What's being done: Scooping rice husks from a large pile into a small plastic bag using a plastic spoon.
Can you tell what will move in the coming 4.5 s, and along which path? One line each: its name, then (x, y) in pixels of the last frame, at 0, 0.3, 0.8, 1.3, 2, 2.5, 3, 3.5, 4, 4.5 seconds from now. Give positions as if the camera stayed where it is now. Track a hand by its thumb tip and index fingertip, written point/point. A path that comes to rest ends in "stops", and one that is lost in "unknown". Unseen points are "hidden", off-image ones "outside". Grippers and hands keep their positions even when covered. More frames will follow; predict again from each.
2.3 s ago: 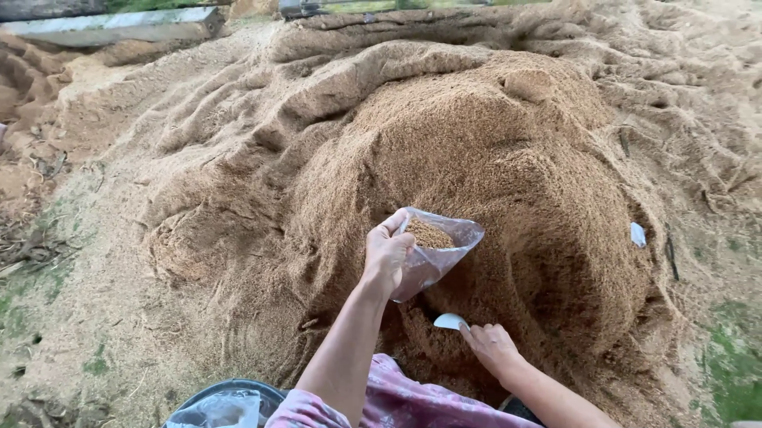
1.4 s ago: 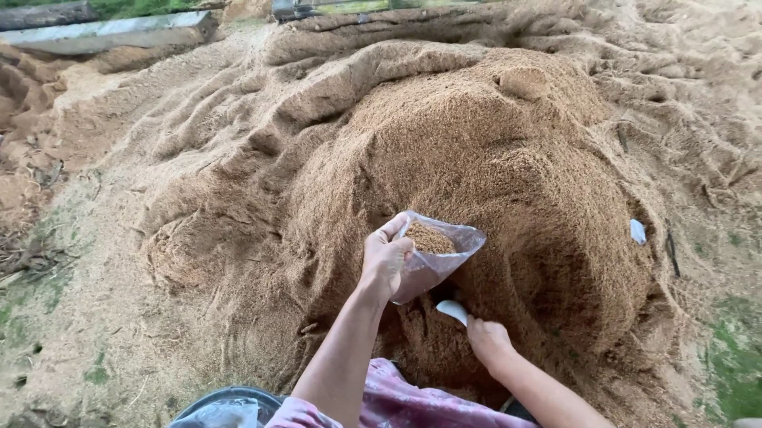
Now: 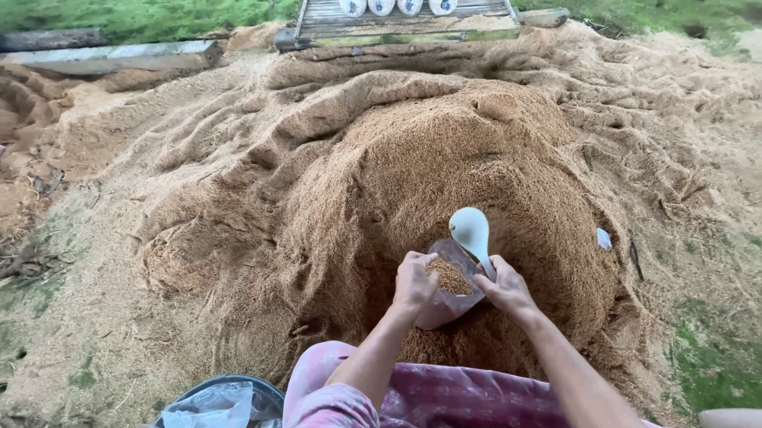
small clear plastic bag of rice husks: (449, 285) (447, 289) (451, 291) (449, 296) (454, 301) (461, 309) (462, 311) (457, 307) (457, 300) (457, 298)
white plastic spoon: (474, 239) (482, 244) (475, 259) (453, 295) (449, 291) (450, 289) (451, 287) (468, 300) (467, 309) (475, 303)
left hand: (427, 276)/(438, 258) (432, 266)/(435, 256) (427, 279)/(421, 245) (442, 284)/(430, 255) (445, 275)/(445, 278) (451, 289)/(453, 294) (444, 280)/(442, 286) (453, 303)/(429, 306) (442, 312)/(438, 327) (440, 317)/(432, 333)
right hand: (470, 277)/(478, 271) (480, 287)/(485, 280) (508, 275)/(515, 277) (479, 299)/(476, 296) (463, 295)/(455, 298) (465, 310)/(465, 314) (461, 303)/(460, 307) (478, 297)/(476, 298) (464, 315)/(464, 318) (453, 316)/(457, 320)

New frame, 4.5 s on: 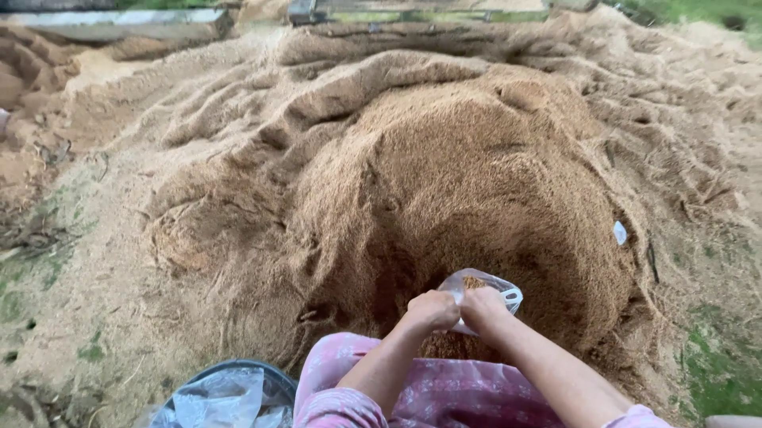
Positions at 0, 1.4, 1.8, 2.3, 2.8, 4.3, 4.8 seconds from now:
white plastic spoon: (491, 297) (502, 263) (496, 262) (492, 285) (471, 282) (473, 299) (473, 243)
left hand: (458, 310)/(448, 327) (450, 295)/(451, 283) (452, 287)/(449, 281) (452, 270)/(464, 265) (466, 286)/(479, 279) (455, 280)/(472, 270) (448, 292)/(459, 282)
right hand: (467, 309)/(471, 313) (496, 284)/(501, 276) (514, 286)/(503, 264) (526, 296)/(510, 295) (479, 294)/(479, 294) (492, 312)/(486, 309) (486, 269)/(492, 256)

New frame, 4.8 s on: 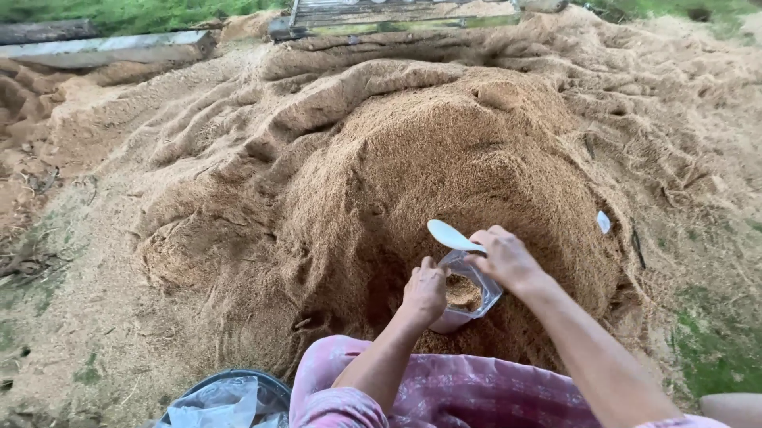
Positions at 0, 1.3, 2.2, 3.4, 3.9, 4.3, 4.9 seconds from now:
white plastic spoon: (455, 239) (479, 256) (477, 256) (550, 248) (547, 325) (515, 296) (500, 252)
left hand: (434, 288)/(445, 278) (427, 288)/(434, 284) (436, 299)/(425, 272) (428, 289)/(431, 283) (423, 284)/(429, 283) (428, 277)/(433, 281) (435, 264)/(433, 272)
right hand: (468, 263)/(474, 250) (490, 284)/(492, 285) (486, 284)/(486, 279) (573, 274)/(564, 262) (554, 335)/(554, 332) (515, 294)/(518, 292) (519, 268)/(518, 263)

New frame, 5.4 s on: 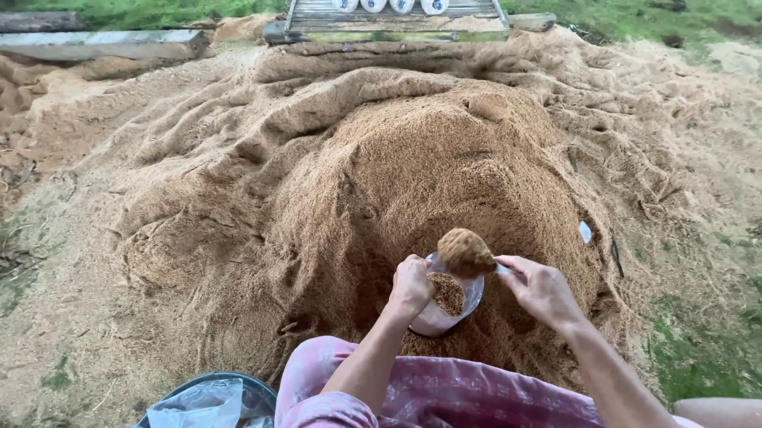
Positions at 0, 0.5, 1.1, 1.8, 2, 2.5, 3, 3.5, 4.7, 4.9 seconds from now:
small clear plastic bag of rice husks: (449, 296) (449, 292) (457, 279) (453, 279) (452, 284) (448, 291) (447, 289) (455, 282) (449, 290) (447, 292)
white plastic spoon: (479, 258) (484, 240) (528, 315) (493, 270) (489, 257) (486, 246) (477, 241) (531, 320) (495, 244) (483, 251)
right hand: (502, 279)/(497, 263) (521, 263)/(518, 262) (543, 334)/(537, 321) (497, 287)/(499, 279) (503, 277)/(502, 267) (512, 274)/(504, 255) (520, 267)/(513, 258) (549, 339)/(543, 327) (514, 267)/(511, 251) (506, 276)/(499, 256)

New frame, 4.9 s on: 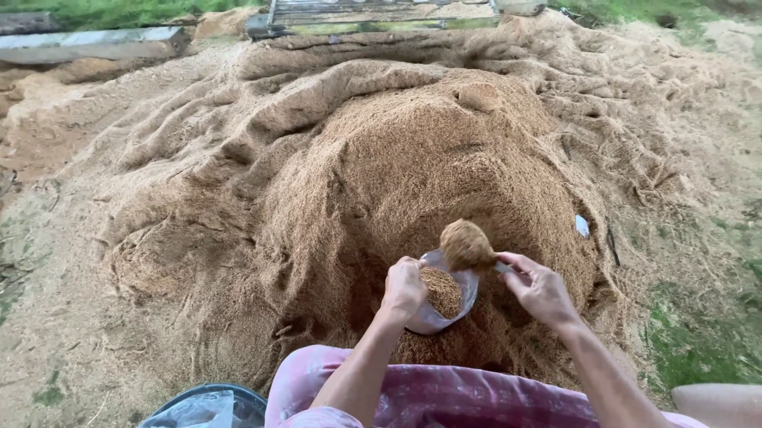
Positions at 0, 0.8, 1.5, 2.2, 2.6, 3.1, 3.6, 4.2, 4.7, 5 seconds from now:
white plastic spoon: (479, 253) (525, 315) (484, 262) (471, 266) (454, 278) (447, 300) (429, 312) (430, 322) (442, 308) (436, 290)
left hand: (417, 281)/(426, 271) (419, 280)/(425, 262) (415, 283)/(427, 264) (417, 273)/(424, 266) (417, 279)/(426, 267) (413, 301)/(410, 307) (414, 299)/(414, 304) (417, 301)/(417, 307) (414, 294)/(406, 294) (409, 280)/(403, 279)
right hand: (502, 278)/(495, 257) (546, 333)/(539, 320) (491, 282)/(493, 270) (509, 286)/(498, 270) (497, 288)/(485, 288) (472, 297)/(478, 295) (445, 305)/(446, 299) (436, 308)/(436, 308) (460, 307)/(461, 303) (454, 288)/(461, 285)

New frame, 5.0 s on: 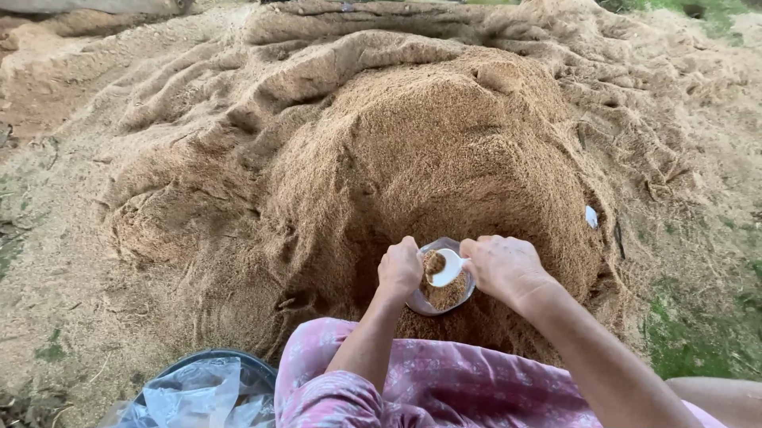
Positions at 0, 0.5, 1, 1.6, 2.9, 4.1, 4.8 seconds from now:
white plastic spoon: (446, 266) (432, 269) (431, 274) (440, 231) (464, 259) (458, 237) (465, 243)
left hand: (418, 255)/(412, 255) (425, 262)/(427, 261) (423, 257)/(424, 261) (421, 254)/(418, 259) (434, 256)/(425, 253) (405, 260)/(412, 255) (419, 265)/(408, 244)
right hand: (465, 265)/(472, 263) (443, 263)/(444, 267) (451, 270)/(448, 274) (469, 246)/(470, 237) (477, 297)/(475, 300) (472, 273)/(478, 267) (476, 281)/(483, 281)

